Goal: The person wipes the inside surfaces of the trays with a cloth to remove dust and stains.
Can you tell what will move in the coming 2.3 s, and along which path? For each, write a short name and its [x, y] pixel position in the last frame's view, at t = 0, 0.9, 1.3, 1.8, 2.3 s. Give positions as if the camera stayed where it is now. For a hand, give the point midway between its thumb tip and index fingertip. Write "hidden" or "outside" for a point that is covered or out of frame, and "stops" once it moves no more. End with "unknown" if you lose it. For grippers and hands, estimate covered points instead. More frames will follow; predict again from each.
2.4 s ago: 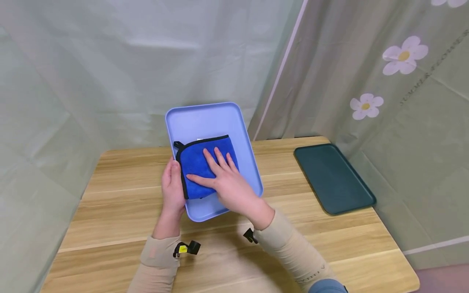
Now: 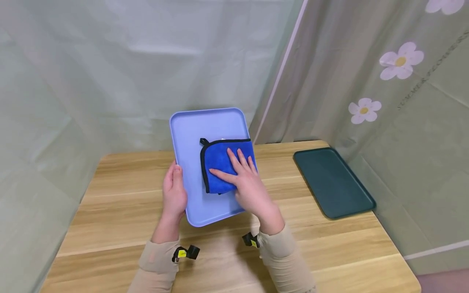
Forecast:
blue cloth with black trim: [228, 166] [212, 179] [212, 179] [219, 177] [229, 172]
right hand: [218, 178] [201, 193] [201, 195] [211, 191] [220, 184]

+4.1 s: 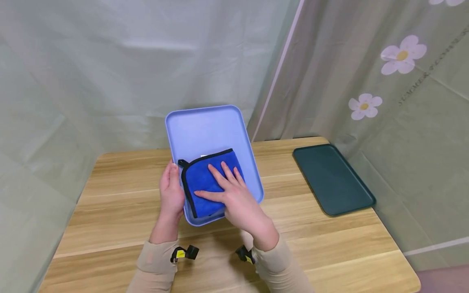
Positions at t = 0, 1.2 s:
blue cloth with black trim: [213, 182] [229, 176]
right hand: [205, 197] [219, 188]

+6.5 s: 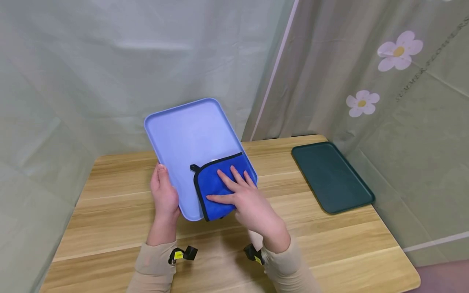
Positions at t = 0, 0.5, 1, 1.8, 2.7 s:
light blue tray: [201, 158] [201, 159] [201, 159] [202, 158] [201, 179]
blue cloth with black trim: [224, 186] [214, 195] [212, 196] [229, 186] [247, 170]
left hand: [156, 160] [157, 159] [157, 159] [158, 159] [157, 171]
right hand: [217, 201] [207, 212] [208, 213] [228, 199] [250, 174]

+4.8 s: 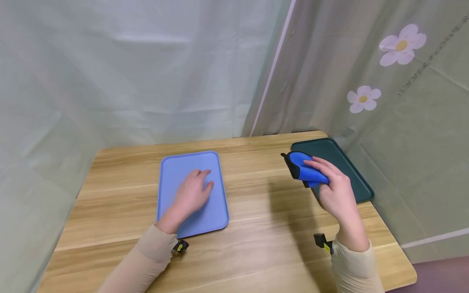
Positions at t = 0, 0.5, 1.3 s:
blue cloth with black trim: hidden [337, 166] [372, 159]

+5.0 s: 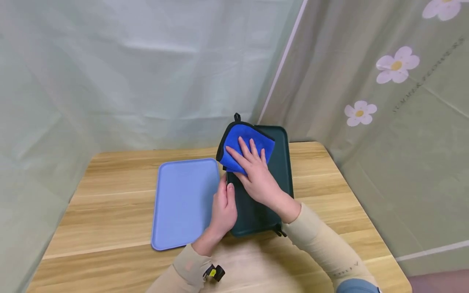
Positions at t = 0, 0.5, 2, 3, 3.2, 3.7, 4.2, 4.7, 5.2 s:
blue cloth with black trim: hidden [251, 146] [276, 141] [243, 151] [244, 152] [251, 150] [265, 140] [268, 140] [253, 144]

